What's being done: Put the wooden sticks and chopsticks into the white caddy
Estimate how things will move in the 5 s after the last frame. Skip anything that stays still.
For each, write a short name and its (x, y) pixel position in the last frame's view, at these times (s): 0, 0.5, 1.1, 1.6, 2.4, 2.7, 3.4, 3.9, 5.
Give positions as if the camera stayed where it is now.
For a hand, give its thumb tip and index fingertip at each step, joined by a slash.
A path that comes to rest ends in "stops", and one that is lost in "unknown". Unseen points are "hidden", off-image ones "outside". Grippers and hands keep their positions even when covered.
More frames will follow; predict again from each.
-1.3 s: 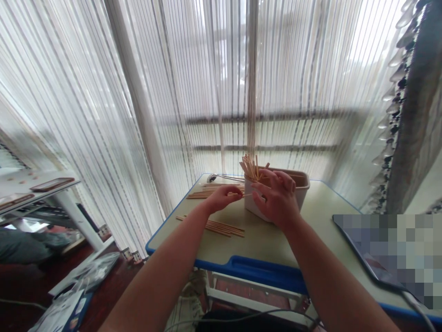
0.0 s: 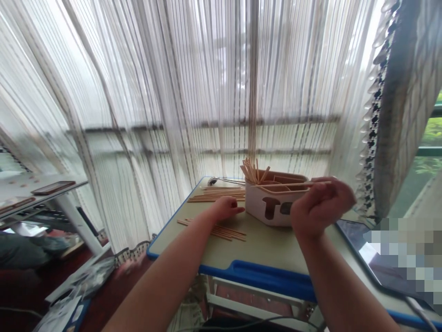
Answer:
wooden chopstick: (290, 184) (308, 184) (281, 178) (273, 171) (267, 177) stops
wooden chopstick: hidden hidden hidden hidden hidden (222, 231) (233, 217) (235, 198) (254, 190)
left hand: (245, 209)/(235, 212) (243, 212)/(234, 212) (244, 213)/(236, 213) (244, 214)/(236, 213) (244, 215)/(236, 214) (237, 236)/(243, 226) (233, 219)/(235, 219) (243, 201)/(243, 201) (246, 196)/(246, 194)
right hand: (319, 187)/(327, 177) (334, 187)/(339, 177) (296, 182)/(299, 169) (269, 185)/(292, 158) (269, 186)/(271, 167) (270, 185)/(279, 164) (271, 186)/(280, 167) (267, 189)/(266, 181) (269, 185)/(268, 182)

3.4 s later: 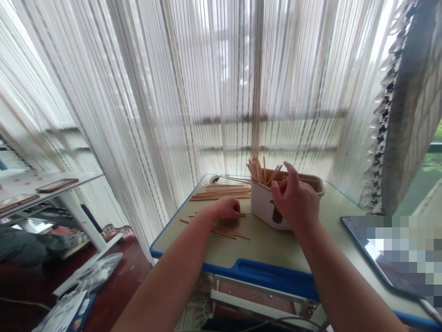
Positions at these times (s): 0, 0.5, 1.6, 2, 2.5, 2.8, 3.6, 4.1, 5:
wooden chopstick: (236, 214) (239, 195) (259, 187) (264, 186) (299, 190) (326, 181) (292, 171) (288, 165) (248, 191)
left hand: (237, 216)/(238, 216) (247, 198)/(246, 198) (250, 193)/(249, 192) (249, 200)/(250, 199) (248, 210)/(248, 201) (249, 211)/(248, 199) (249, 213)/(247, 203) stops
right hand: (276, 183)/(286, 163) (272, 186)/(271, 178) (274, 182)/(274, 179) (280, 181)/(286, 171) (339, 187)/(345, 181) (364, 185)/(379, 187) (306, 177)/(330, 154) (280, 178)/(304, 151) (259, 186)/(259, 183)

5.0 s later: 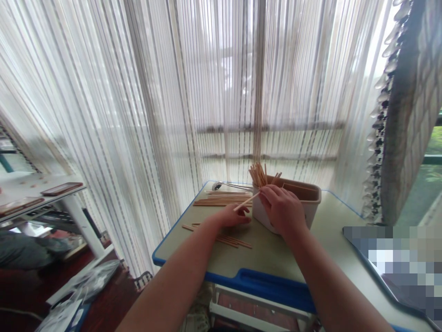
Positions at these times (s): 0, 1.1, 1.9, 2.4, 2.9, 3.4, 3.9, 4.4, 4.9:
wooden chopstick: hidden (225, 224) (223, 216) (228, 221) (233, 216) (237, 195) (242, 194) (251, 195) (273, 191)
left hand: (250, 222)/(248, 214) (248, 224)/(249, 221) (241, 212)/(240, 215) (239, 223)/(236, 219) (235, 216)/(236, 220) (235, 196)/(237, 197) (240, 197)/(241, 197) (249, 199)/(247, 199) (244, 197)/(241, 204)
right hand: (261, 194)/(260, 191) (267, 195)/(270, 194) (269, 199)/(266, 190) (268, 199)/(265, 193) (269, 198)/(266, 191) (267, 193)/(266, 184) (254, 194)/(253, 191) (261, 194)/(261, 192) (296, 193)/(296, 186)

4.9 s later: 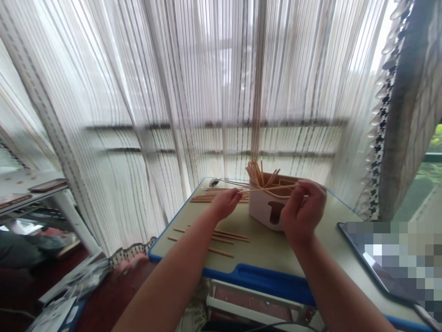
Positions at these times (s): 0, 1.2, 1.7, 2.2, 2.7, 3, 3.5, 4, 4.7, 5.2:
wooden chopstick: (273, 188) (308, 189) (303, 183) (278, 165) (267, 178) (278, 178) (262, 177) hidden hidden hidden
left hand: (242, 194)/(239, 201) (249, 205)/(246, 209) (246, 215)/(244, 210) (250, 216)/(243, 213) (251, 219)/(243, 213) (250, 220)/(243, 213) (249, 221)/(243, 213) (249, 221)/(243, 213) (243, 205)/(244, 208) (234, 231)/(237, 223)
right hand: (297, 190)/(297, 183) (282, 191)/(281, 192) (286, 184)/(284, 185) (271, 170)/(275, 174) (268, 178)/(268, 164) (273, 175)/(290, 160) (258, 190)/(265, 164) (257, 192)/(261, 180) (262, 189)/(266, 191) (258, 188)/(258, 188)

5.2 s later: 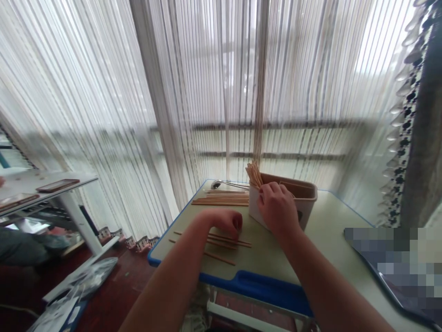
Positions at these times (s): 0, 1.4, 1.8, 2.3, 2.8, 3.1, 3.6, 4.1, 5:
wooden chopstick: (222, 237) (239, 206) (243, 204) (257, 193) (265, 190) (268, 189) (285, 185) (307, 186) (283, 183)
left hand: (235, 240)/(239, 231) (244, 211)/(246, 212) (246, 210)/(247, 213) (244, 199)/(241, 208) (244, 203)/(243, 207) (245, 201)/(245, 205) (242, 202)/(243, 204) (243, 207)/(243, 212) (245, 211)/(245, 212)
right hand: (262, 194)/(261, 194) (260, 206)/(258, 203) (257, 204)/(256, 204) (275, 187)/(275, 188) (285, 187)/(289, 180) (274, 187)/(271, 185) (294, 183)/(289, 182) (325, 183)/(319, 180) (282, 186)/(279, 180)

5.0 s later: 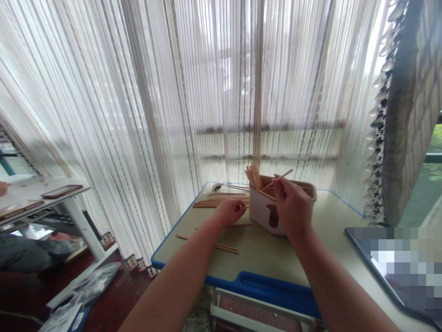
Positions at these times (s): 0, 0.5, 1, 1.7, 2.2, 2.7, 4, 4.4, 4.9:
wooden chopstick: (227, 226) (227, 226) (227, 226) (227, 226) (226, 220) hidden (247, 198) (258, 192) (263, 188)
left hand: (245, 208)/(245, 210) (245, 212)/(245, 205) (252, 214)/(247, 203) (246, 215)/(244, 211) (239, 220)/(240, 220) unknown
right hand: (275, 183)/(273, 178) (273, 183)/(270, 177) (269, 185)/(267, 176) (257, 191)/(259, 191) (257, 189)/(259, 188) (258, 190)/(259, 187) (262, 190)/(263, 190) (274, 184)/(274, 185) (272, 184)/(278, 177)

